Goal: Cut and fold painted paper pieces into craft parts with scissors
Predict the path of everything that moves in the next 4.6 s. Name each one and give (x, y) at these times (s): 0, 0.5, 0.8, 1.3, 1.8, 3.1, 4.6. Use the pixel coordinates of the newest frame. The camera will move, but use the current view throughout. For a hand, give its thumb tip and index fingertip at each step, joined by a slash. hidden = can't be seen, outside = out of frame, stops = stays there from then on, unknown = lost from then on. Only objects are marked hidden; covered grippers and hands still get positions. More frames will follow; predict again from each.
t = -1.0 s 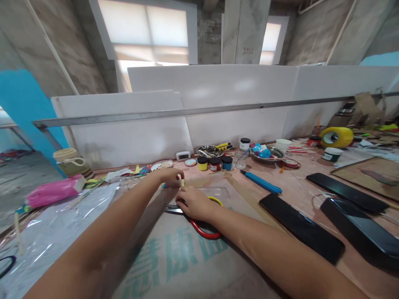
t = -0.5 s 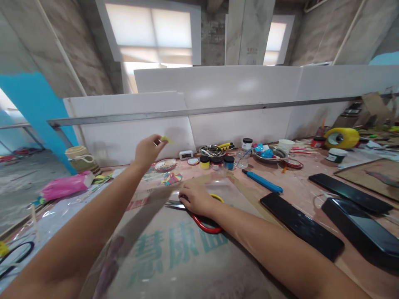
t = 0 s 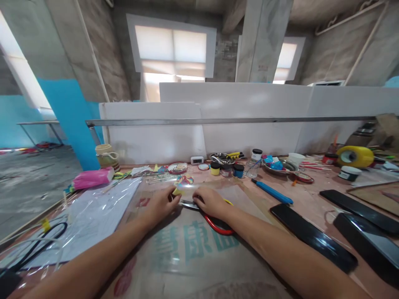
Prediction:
yellow paper strip with red motif: (177, 193) (186, 200) (187, 200) (189, 196) (189, 196) (167, 202) (164, 272)
left hand: (179, 194)/(177, 198) (185, 203)/(183, 204) (186, 206)/(189, 194) (181, 197)/(182, 201) (183, 201)/(181, 208) (164, 205)/(159, 215) (164, 256)/(156, 253)
right hand: (195, 198)/(193, 199) (192, 201)/(191, 202) (193, 200)/(192, 201) (194, 197)/(193, 198) (195, 192)/(195, 196) (206, 292)/(181, 265) outside/(166, 287)

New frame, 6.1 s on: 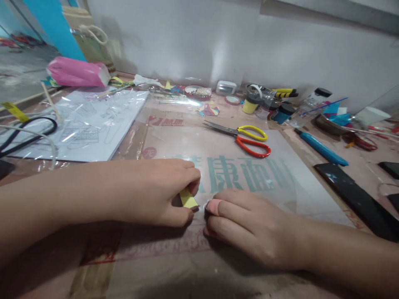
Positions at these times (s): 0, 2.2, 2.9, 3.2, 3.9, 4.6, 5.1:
scissors with red and yellow handles: (239, 135) hidden hidden (316, 190) (307, 180) (292, 183) (278, 179)
yellow paper strip with red motif: (189, 199) hidden hidden (219, 184) stops
left hand: (187, 212)/(186, 201) (186, 165)/(189, 172) (199, 143)/(193, 148) (204, 153)/(197, 153) (211, 136)/(192, 131) (209, 141)/(190, 137) (207, 146)/(190, 135)

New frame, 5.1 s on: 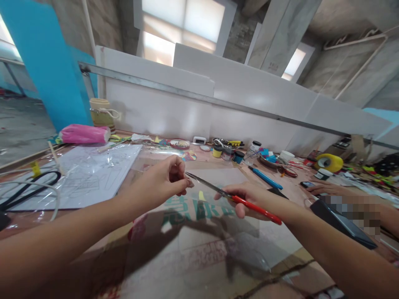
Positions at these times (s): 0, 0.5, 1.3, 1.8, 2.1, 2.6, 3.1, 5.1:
scissors with red and yellow handles: (231, 197) (232, 239) (232, 184) stops
left hand: (191, 182)/(181, 176) (185, 190)/(187, 185) (184, 226)/(188, 187) (180, 218)/(179, 181) (179, 219)/(179, 181) (181, 204)/(180, 202) (183, 201)/(182, 202) (175, 227)/(174, 213)
right hand: (228, 211)/(215, 203) (241, 232)/(219, 223) (234, 184)/(228, 177) (186, 186)/(186, 183) (189, 189)/(186, 192) (191, 189)/(182, 192) (191, 189)/(182, 192) unknown

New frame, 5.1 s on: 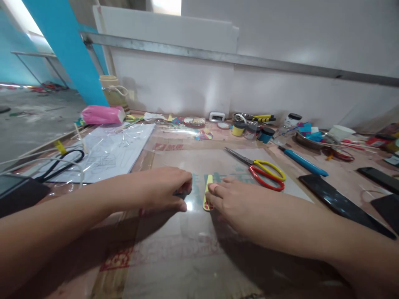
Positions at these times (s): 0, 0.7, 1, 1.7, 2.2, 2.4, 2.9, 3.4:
yellow paper strip with red motif: (208, 194) (190, 214) (189, 212) (187, 197) (192, 200) (195, 207) (197, 203) (198, 208)
clear plastic sheet: (224, 208) (224, 208) (224, 208) (223, 198) (226, 194) (228, 197) stops
left hand: (185, 210)/(184, 195) (185, 201)/(182, 201) (191, 202)/(177, 200) (197, 180)/(181, 217) (210, 182)/(208, 187) (210, 185)/(208, 189) (208, 187)/(211, 187) (205, 188)/(209, 183)

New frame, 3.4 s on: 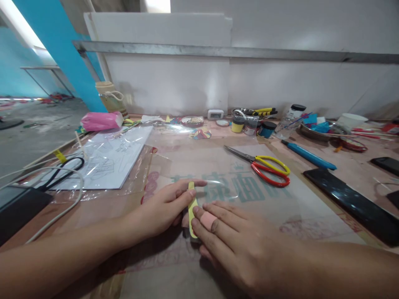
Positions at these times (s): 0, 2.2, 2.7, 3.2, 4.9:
scissors with red and yellow handles: (256, 161) hidden outside (255, 292) hidden
yellow paper strip with red motif: (193, 211) (198, 218) (196, 214) (194, 210) (193, 204)
clear plastic sheet: (229, 195) (191, 162) (191, 168) (197, 172) (201, 176)
left hand: (199, 190)/(206, 184) (196, 196)/(205, 179) (197, 193)/(204, 177) (196, 190)/(202, 176) (204, 189)/(203, 173)

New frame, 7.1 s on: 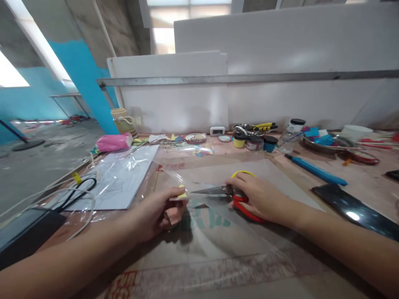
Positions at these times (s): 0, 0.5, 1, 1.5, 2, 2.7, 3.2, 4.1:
scissors with red and yellow handles: (231, 193) (229, 193) (225, 202) (227, 202) (222, 203) (220, 197) (251, 185) (251, 185)
yellow paper strip with red motif: (180, 196) (189, 207) (190, 203) (193, 216) (195, 218) (198, 261) (217, 172) (220, 179)
clear plastic sheet: (215, 212) (220, 217) (218, 220) (221, 220) (221, 220) (229, 221) stops
left hand: (187, 190)/(181, 205) (197, 197)/(179, 223) (203, 202)/(182, 236) (203, 211)/(186, 250) (203, 217)/(189, 249) (209, 238)/(196, 264) (221, 162)/(209, 175) (223, 167)/(224, 175)
right hand: (227, 203)/(225, 187) (229, 199)/(226, 184) (235, 196)/(220, 183) (231, 204)/(221, 188) (231, 199)/(217, 188) (232, 195)/(217, 187) (220, 167)/(218, 178) (215, 180)/(220, 186)

